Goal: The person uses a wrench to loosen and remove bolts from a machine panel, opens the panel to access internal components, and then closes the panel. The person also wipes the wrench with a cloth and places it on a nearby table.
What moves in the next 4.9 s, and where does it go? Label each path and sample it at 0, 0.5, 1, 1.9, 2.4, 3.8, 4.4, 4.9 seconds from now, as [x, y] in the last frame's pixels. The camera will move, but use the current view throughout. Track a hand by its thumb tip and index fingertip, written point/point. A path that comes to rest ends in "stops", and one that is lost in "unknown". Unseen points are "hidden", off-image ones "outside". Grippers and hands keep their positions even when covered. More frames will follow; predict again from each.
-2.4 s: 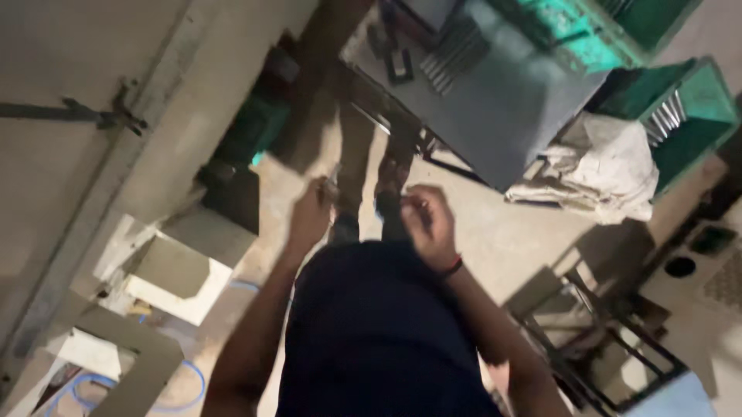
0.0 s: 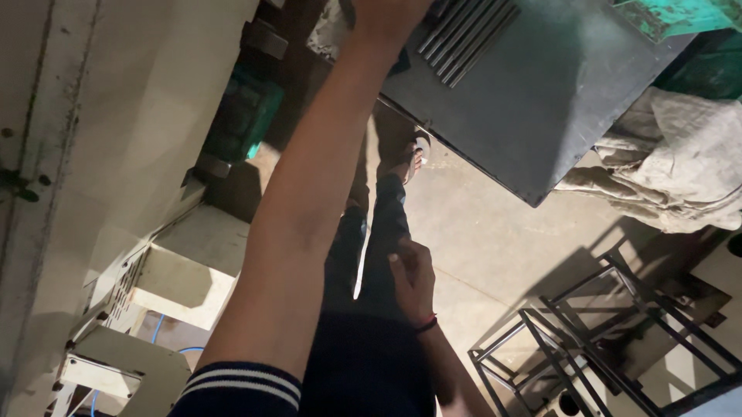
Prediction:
shiny steel rod: hidden hidden hidden [285, 273] [343, 323] [275, 297] [239, 290] [277, 288]
black U-shaped snap gauge: [400, 61] [400, 61] [404, 94] [412, 153] [397, 219] [395, 151] stops
dark U-shaped snap gauge: outside outside outside outside outside outside [149, 313] [130, 411]
right hand: [394, 258]/[404, 242] [399, 257]/[409, 241] [396, 235]/[403, 220] [377, 178]/[386, 164] [377, 257]/[368, 238] [389, 170]/[402, 158] [324, 176]/[336, 159] [320, 256]/[310, 235]

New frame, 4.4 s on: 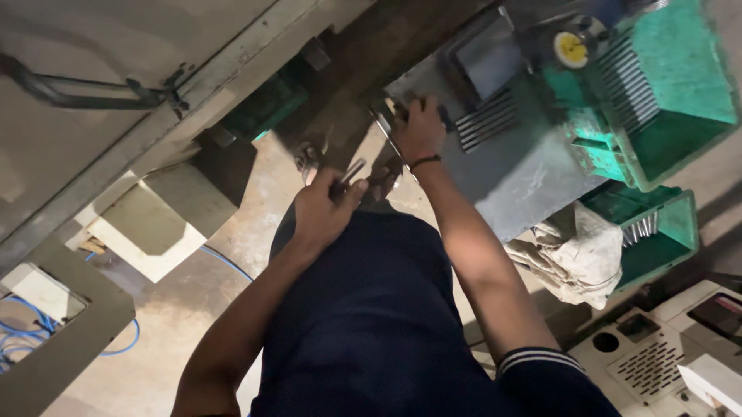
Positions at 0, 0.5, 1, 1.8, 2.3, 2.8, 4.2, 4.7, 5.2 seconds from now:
shiny steel rod: [349, 175] [394, 170] [403, 191] [392, 143] [462, 138] [667, 49] hidden hidden hidden
dark U-shaped snap gauge: [399, 111] [397, 162] [405, 184] [454, 89] stops
left hand: [363, 184]/[344, 184] [384, 179]/[382, 171] [394, 192]/[385, 193] [394, 161]/[387, 151] [448, 165]/[447, 134] [344, 167]/[336, 149] unknown
right hand: [397, 118]/[412, 106] [406, 167]/[394, 154] [398, 188]/[390, 178] [444, 97]/[458, 78] [474, 127]/[471, 112] [695, 28]/[699, 35] [122, 97]/[105, 49] outside/[166, 7] outside/[130, 29]

